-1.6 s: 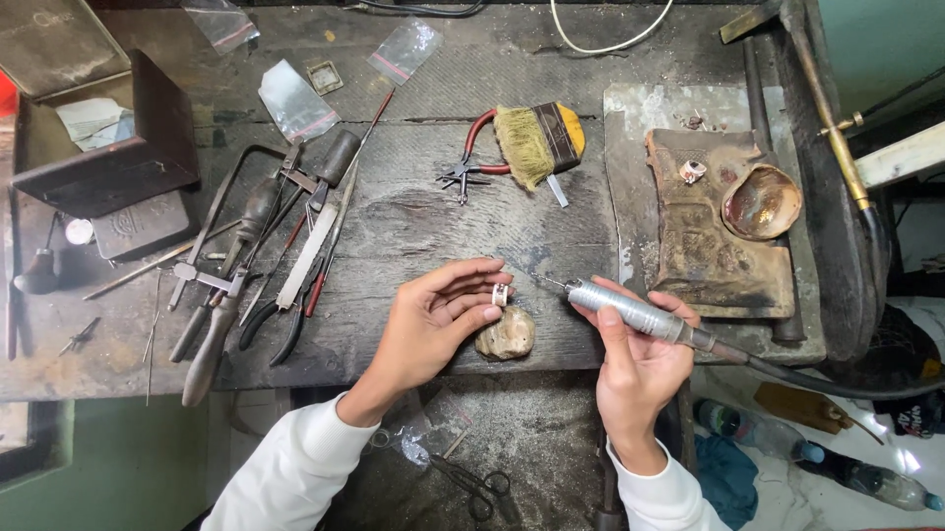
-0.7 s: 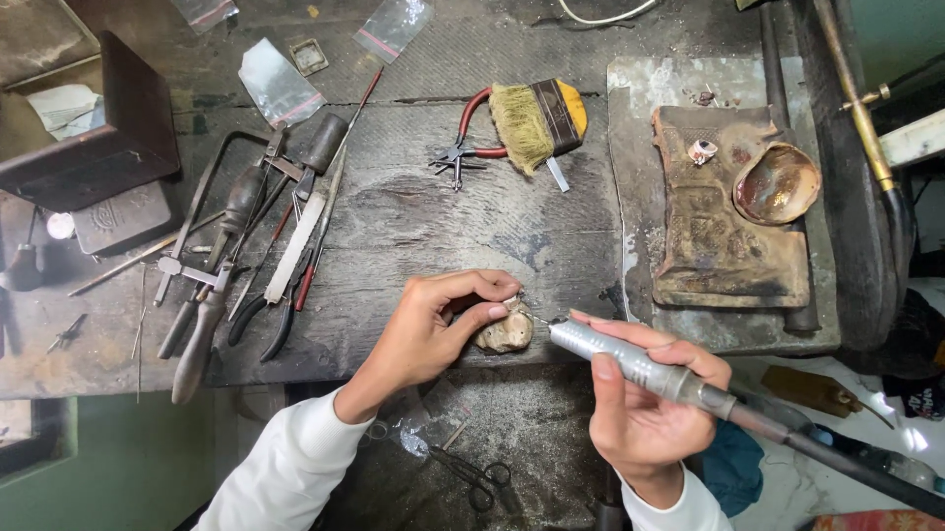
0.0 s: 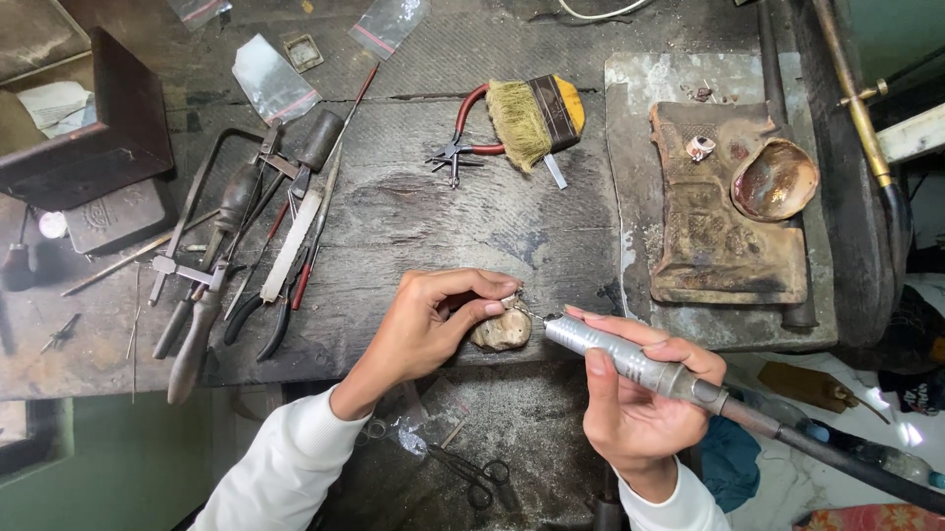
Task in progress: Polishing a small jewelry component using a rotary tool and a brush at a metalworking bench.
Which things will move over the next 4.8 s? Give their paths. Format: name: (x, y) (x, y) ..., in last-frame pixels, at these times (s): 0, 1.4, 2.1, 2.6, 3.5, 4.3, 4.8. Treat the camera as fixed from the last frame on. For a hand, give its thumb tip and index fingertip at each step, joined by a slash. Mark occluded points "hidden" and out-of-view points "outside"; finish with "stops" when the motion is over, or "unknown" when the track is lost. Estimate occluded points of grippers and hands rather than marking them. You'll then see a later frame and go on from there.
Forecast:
silver rotary tool handpiece: (623, 358) (609, 372) (622, 368) (634, 364) (623, 358) (624, 358) (611, 353)
left hand: (502, 302)/(508, 302) (498, 300)/(505, 306) (500, 303)/(504, 301) (496, 304)/(505, 279) (496, 307)/(502, 279) (503, 301)/(506, 307) (496, 298)/(501, 309)
right hand: (596, 352)/(653, 350) (564, 352)/(599, 346) (586, 355)/(621, 344) (603, 350)/(647, 346) (591, 352)/(645, 348) (589, 347)/(640, 344) (565, 340)/(599, 328)

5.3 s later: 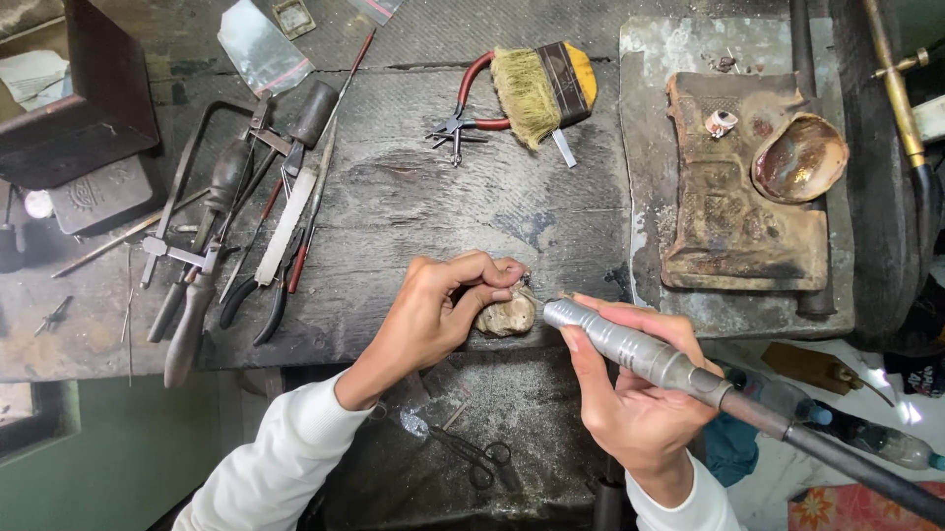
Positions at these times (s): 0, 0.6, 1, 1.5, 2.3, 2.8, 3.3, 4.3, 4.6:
small silver ring: (521, 285) (508, 277) (504, 278) (501, 279) (500, 278) (509, 278) (517, 286) stops
silver rotary tool handpiece: (623, 347) (665, 355) (663, 347) (658, 340) (664, 333) (655, 341) (633, 343) stops
left hand: (496, 286)/(499, 295) (502, 289)/(516, 265) (501, 291)/(503, 265) (500, 292)/(500, 267) (500, 291)/(500, 266) (503, 289)/(517, 260) (505, 288)/(503, 295) stops
right hand: (572, 330)/(603, 315) (627, 335)/(670, 328) (624, 332)/(677, 325) (623, 328)/(687, 325) (645, 331)/(708, 322) (644, 336)/(689, 327) (609, 338)/(657, 327) (582, 326)/(621, 317) (581, 326)/(618, 314)

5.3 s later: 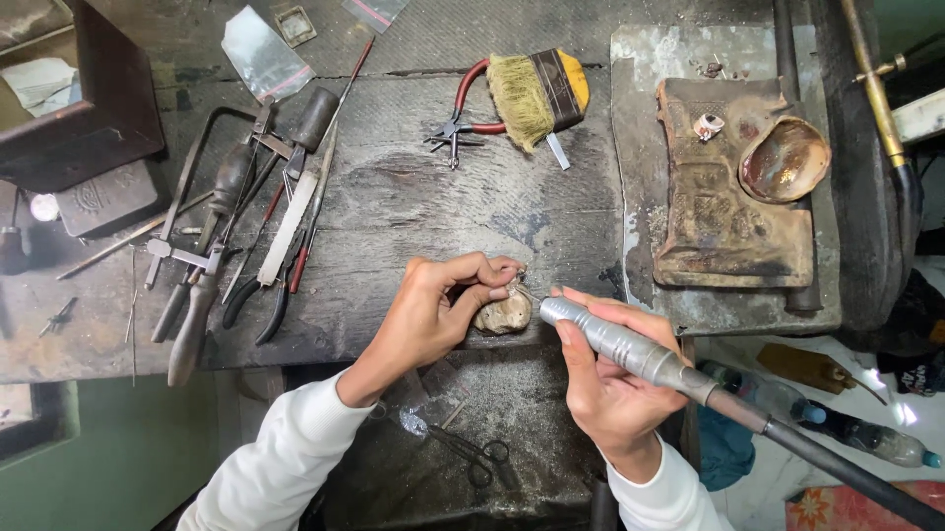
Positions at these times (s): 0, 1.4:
small silver ring: (517, 279) (473, 260)
silver rotary tool handpiece: (614, 342) (664, 318)
left hand: (497, 283)/(500, 294) (464, 382)/(463, 344)
right hand: (566, 319)/(594, 313) (632, 313)/(672, 301)

